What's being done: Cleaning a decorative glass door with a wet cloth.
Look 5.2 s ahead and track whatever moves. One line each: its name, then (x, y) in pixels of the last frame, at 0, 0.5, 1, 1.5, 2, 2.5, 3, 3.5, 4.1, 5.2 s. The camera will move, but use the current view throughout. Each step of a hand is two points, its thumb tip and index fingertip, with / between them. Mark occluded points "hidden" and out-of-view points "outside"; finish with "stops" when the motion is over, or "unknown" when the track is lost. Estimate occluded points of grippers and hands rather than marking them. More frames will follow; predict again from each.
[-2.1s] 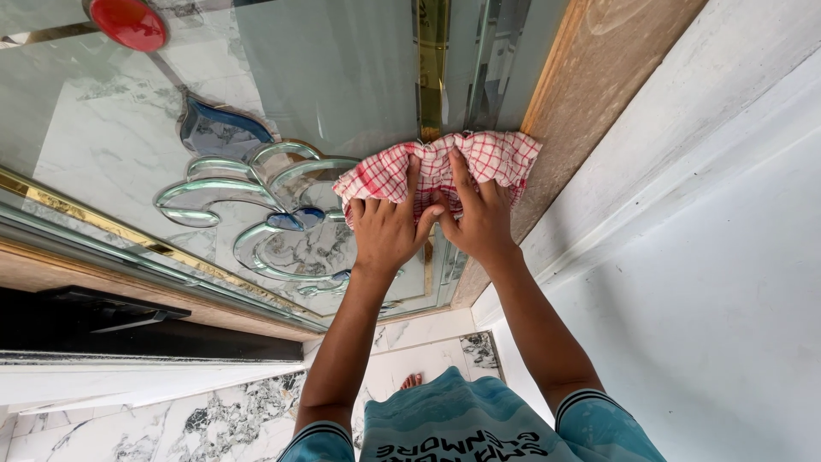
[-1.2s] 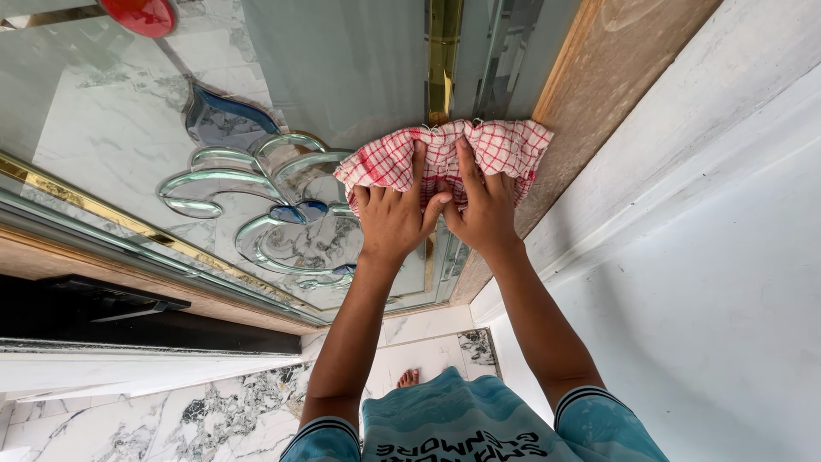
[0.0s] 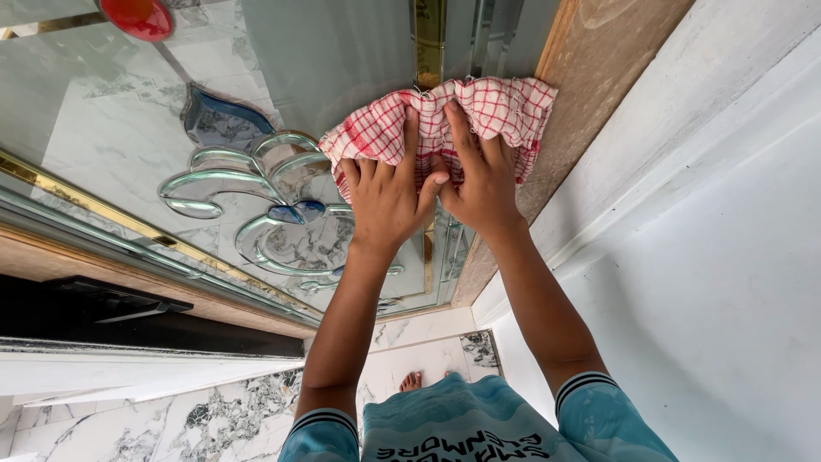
red and white checkered cloth: (436, 132) (435, 154) (433, 178) (435, 151) (435, 159) (430, 169) (371, 184) (297, 203) (295, 213) (281, 198)
left hand: (447, 174)/(408, 115) (445, 186)/(409, 137) (443, 206)/(410, 164) (446, 186)/(406, 135) (445, 192)/(405, 143) (439, 201)/(401, 155) (380, 216)/(341, 174) (308, 233)/(262, 193) (299, 238)/(265, 201) (284, 226)/(247, 184)
right hand: (435, 156)/(453, 105) (436, 177)/(451, 133) (436, 202)/(447, 158) (436, 178)/(451, 128) (438, 187)/(449, 139) (432, 201)/(444, 149) (379, 218)/(381, 168) (312, 234)/(304, 188) (309, 238)/(302, 199) (303, 219)/(289, 182)

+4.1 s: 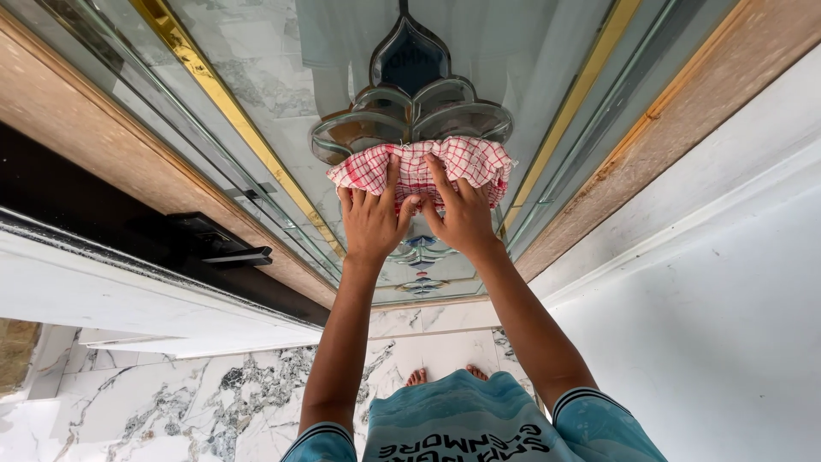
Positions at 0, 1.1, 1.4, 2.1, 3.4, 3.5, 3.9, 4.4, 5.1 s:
red and white checkered cloth: (418, 172) (421, 152) (421, 161) (421, 133) (421, 169) (422, 165) (421, 133) (423, 133) (423, 172)
left hand: (419, 197)/(392, 157) (420, 180)/(394, 135) (418, 191)/(395, 150) (416, 163)/(393, 116) (420, 197)/(398, 159) (422, 192)/(398, 153) (424, 164)/(394, 115) (422, 163)/(395, 117) (421, 197)/(402, 162)
right hand: (424, 199)/(430, 158) (433, 176)/(435, 136) (435, 188)/(435, 149) (432, 160)/(440, 114) (431, 192)/(435, 157) (431, 187)/(435, 153) (430, 160)/(434, 115) (432, 157)/(437, 115) (434, 193)/(435, 159)

